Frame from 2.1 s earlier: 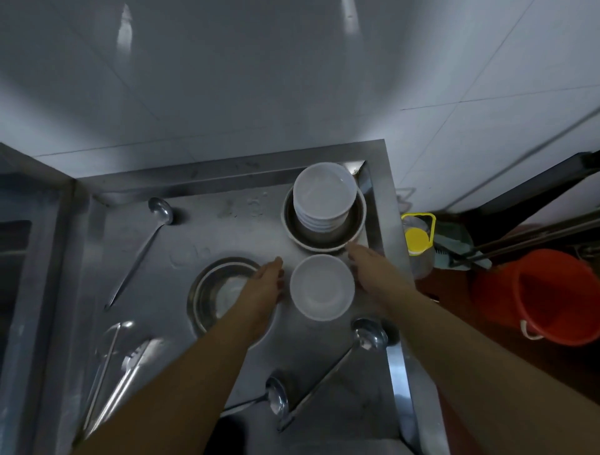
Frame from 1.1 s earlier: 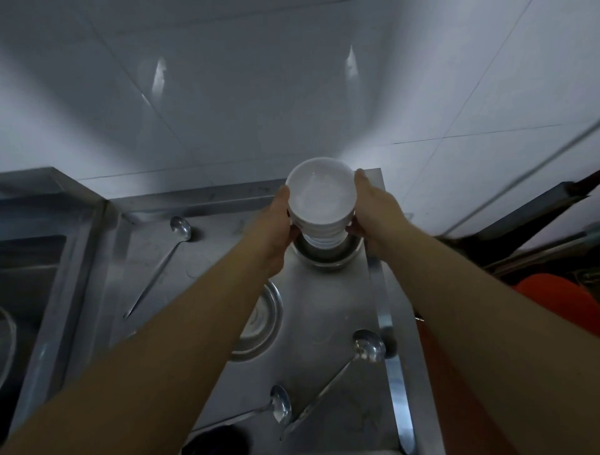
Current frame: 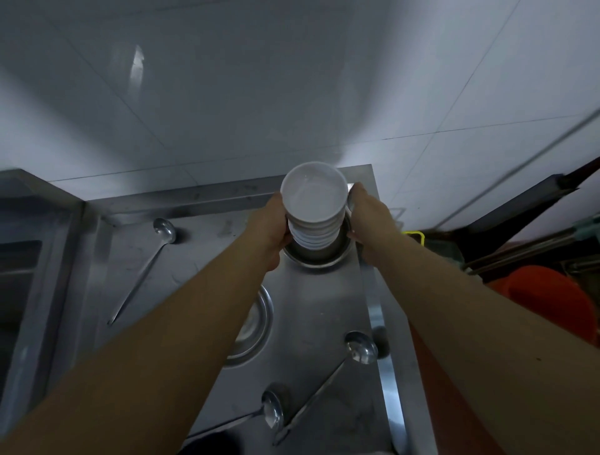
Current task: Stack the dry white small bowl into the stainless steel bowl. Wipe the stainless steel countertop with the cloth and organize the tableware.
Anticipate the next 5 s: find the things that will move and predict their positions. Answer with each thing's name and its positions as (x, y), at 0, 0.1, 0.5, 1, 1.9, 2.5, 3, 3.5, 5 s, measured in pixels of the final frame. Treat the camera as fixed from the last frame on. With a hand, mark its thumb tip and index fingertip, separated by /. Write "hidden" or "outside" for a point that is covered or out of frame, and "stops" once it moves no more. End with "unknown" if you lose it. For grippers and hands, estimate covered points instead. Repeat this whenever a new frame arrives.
small steel ladle: (249, 416) (249, 416) (249, 416) (249, 416) (233, 401) (153, 392) (142, 402) stops
large steel ladle: (329, 379) (329, 379) (329, 379) (329, 379) (329, 379) (329, 379) (329, 379) (339, 369) (151, 392)
dark cloth: (212, 445) (212, 445) (212, 445) (212, 445) (212, 445) (212, 445) (212, 445) hidden outside
left hand: (292, 195)/(295, 205) (291, 209)/(293, 221) (270, 366)/(266, 353) (186, 439)/(192, 427) (199, 413)/(204, 411) (122, 409)/(134, 407) (234, 404)/(231, 403) (319, 384)/(318, 381) (128, 412)/(135, 404)
right hand: (357, 183)/(345, 200) (358, 199)/(351, 213) (338, 313)/(337, 316) (296, 412)/(296, 426) (249, 430)/(246, 447) (241, 433)/(240, 446) (311, 443)/(318, 444) (377, 454)/(378, 443) outside/(192, 436)

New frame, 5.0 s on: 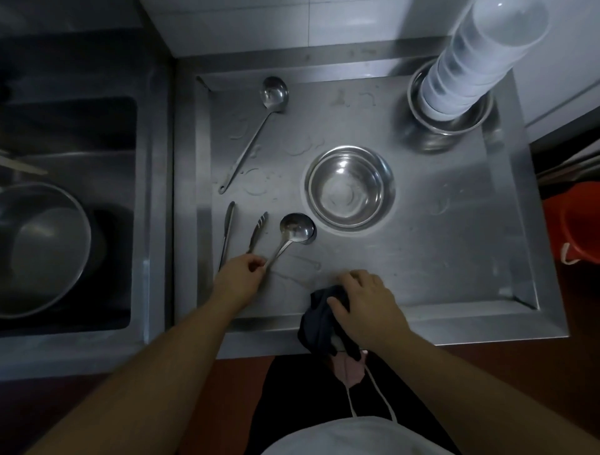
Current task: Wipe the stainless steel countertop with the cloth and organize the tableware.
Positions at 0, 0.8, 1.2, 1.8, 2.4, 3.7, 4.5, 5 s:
dark cloth: (330, 322) (373, 253) (364, 306) (374, 300) (496, 247) (433, 179) (427, 235) (506, 257)
left hand: (262, 266)/(263, 262) (271, 282)/(274, 267) (296, 277)/(303, 263) (320, 271)/(333, 253) (396, 247)/(409, 231) (368, 215)/(364, 207) (372, 212)/(372, 203) (392, 174)/(393, 176)
right hand: (330, 299)/(338, 280) (360, 242)/(373, 220) (356, 314)/(343, 290) (352, 298)/(362, 270) (491, 251)/(482, 225) (420, 170)/(428, 154) (415, 229)/(414, 209) (519, 264)/(495, 234)

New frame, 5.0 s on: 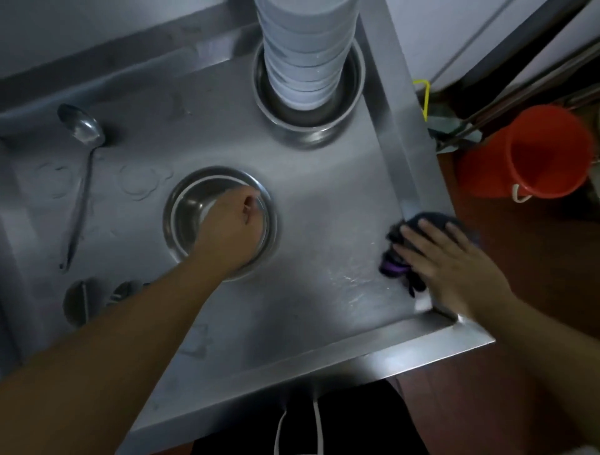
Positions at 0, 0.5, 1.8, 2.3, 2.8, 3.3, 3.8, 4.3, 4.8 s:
small white bowl: hidden outside (144, 35) (146, 32) outside outside stops
steel bowl holding a stack of white bowls: (307, 89) (308, 86) (202, 110) (205, 109) (251, 91) (308, 73) (308, 67) stops
dark cloth: (427, 251) (371, 201) (303, 73) (324, 81) (350, 213) (361, 255) (264, 129) (231, 142) (269, 142)
left hand: (255, 204)/(260, 203) (272, 122)/(273, 118) (167, 142)/(163, 141) (173, 142)/(161, 125) (218, 119)/(203, 99) (268, 97)/(257, 85) (148, 184)/(143, 169) (104, 192)/(101, 172) (97, 223)/(101, 203)
right hand: (434, 268)/(402, 238) (342, 200)/(349, 171) (271, 75)/(278, 33) (293, 80)/(297, 47) (327, 218)/(321, 187) (335, 254)/(333, 227) (233, 127)/(240, 98) (199, 155)/(188, 129) (236, 152)/(236, 125)

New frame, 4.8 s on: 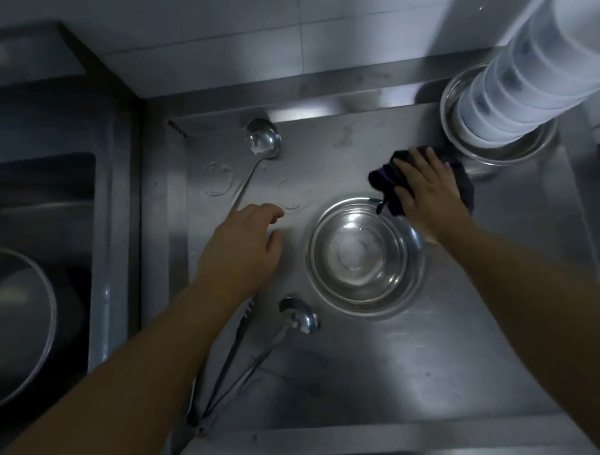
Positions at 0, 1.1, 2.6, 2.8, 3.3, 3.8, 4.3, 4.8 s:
small steel ladle: (265, 352) (273, 342) (336, 331) (408, 299) (478, 266) (483, 260) stops
large steel ladle: (267, 350) (275, 339) (337, 327) (410, 296) (480, 264) (485, 258) stops
dark cloth: (422, 185) (487, 413) (500, 417) stops
left hand: (275, 229)/(279, 211) (270, 404)/(264, 384) (326, 369)/(330, 377) (405, 333)/(409, 338) (471, 289)/(476, 286) (471, 279)/(470, 280) (354, 269)/(353, 264) (218, 213)/(220, 212)
right hand: (399, 189)/(400, 163) (460, 420)/(453, 385) (500, 364)/(499, 341) (551, 362)/(546, 331) (592, 371)/(581, 356) (572, 361)/(556, 337) (449, 335)/(442, 312) (360, 333)/(363, 325)

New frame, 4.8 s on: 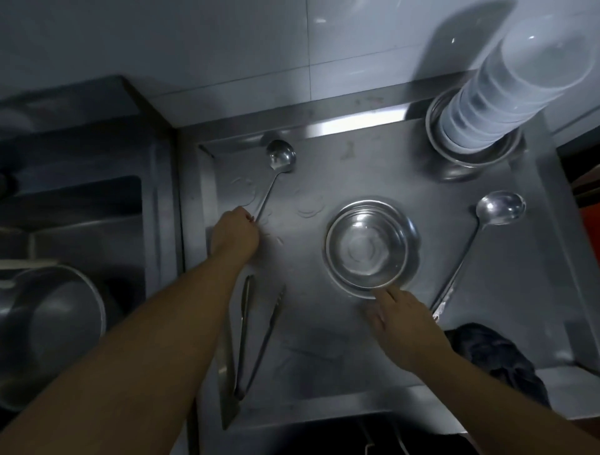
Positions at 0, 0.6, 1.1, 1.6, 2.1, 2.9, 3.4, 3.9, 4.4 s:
steel ladle: (265, 195) (281, 202) (441, 253) (468, 248) (474, 236) (469, 248) stops
steel tongs: (257, 336) (257, 336) (257, 336) (257, 336) (257, 336) (257, 336) (259, 321) (290, 294) (438, 246)
dark cloth: (497, 361) (497, 361) (497, 361) (497, 361) (497, 361) (497, 361) (497, 361) (497, 361) (473, 367)
left hand: (248, 220)/(248, 220) (274, 227)/(273, 222) (427, 285)/(430, 282) (462, 278)/(458, 273) (459, 263)/(461, 258) (332, 322)/(327, 315) (263, 355)/(237, 337) (298, 329)/(273, 321) (441, 281)/(415, 264)
right hand: (374, 310)/(375, 305) (395, 309)/(391, 292) (512, 329)/(509, 310) (566, 357)/(557, 333) (573, 356)/(562, 332) (428, 334)/(423, 311) (354, 360)/(357, 341) (396, 360)/(398, 345) (485, 362)/(481, 340)

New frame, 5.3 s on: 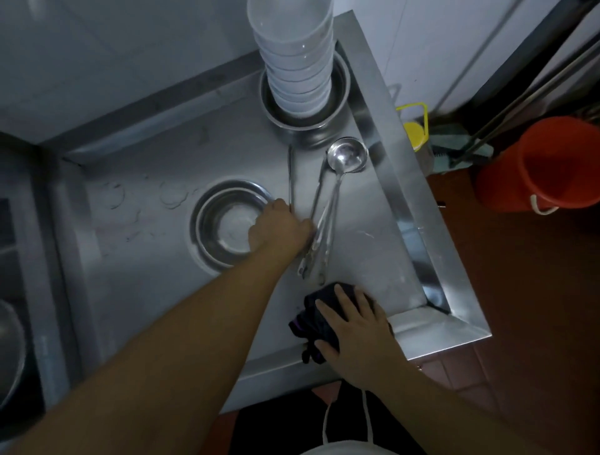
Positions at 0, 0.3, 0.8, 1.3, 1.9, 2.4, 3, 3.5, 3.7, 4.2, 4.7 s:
dark cloth: (333, 321) (342, 326) (243, 291) (195, 367) (154, 299) (197, 265) (171, 196) (155, 157) (115, 191) (150, 197) (155, 238)
left hand: (307, 218)/(283, 209) (226, 253)/(219, 246) (117, 308)/(118, 293) (30, 316)/(39, 302) (36, 320)/(43, 307) (82, 287)/(87, 276) (83, 247)/(89, 239) (68, 238)/(76, 231) (56, 247)/(65, 241) (40, 245)/(50, 237) (48, 283)/(55, 272)
right hand: (317, 341)/(319, 301) (308, 342)/(308, 310) (213, 305)/(212, 276) (155, 398)/(153, 373) (122, 323)/(115, 297) (170, 283)/(162, 260) (143, 208)/(139, 182) (129, 159)/(132, 131) (86, 200)/(85, 177) (127, 213)/(115, 193) (127, 260)/(123, 236)

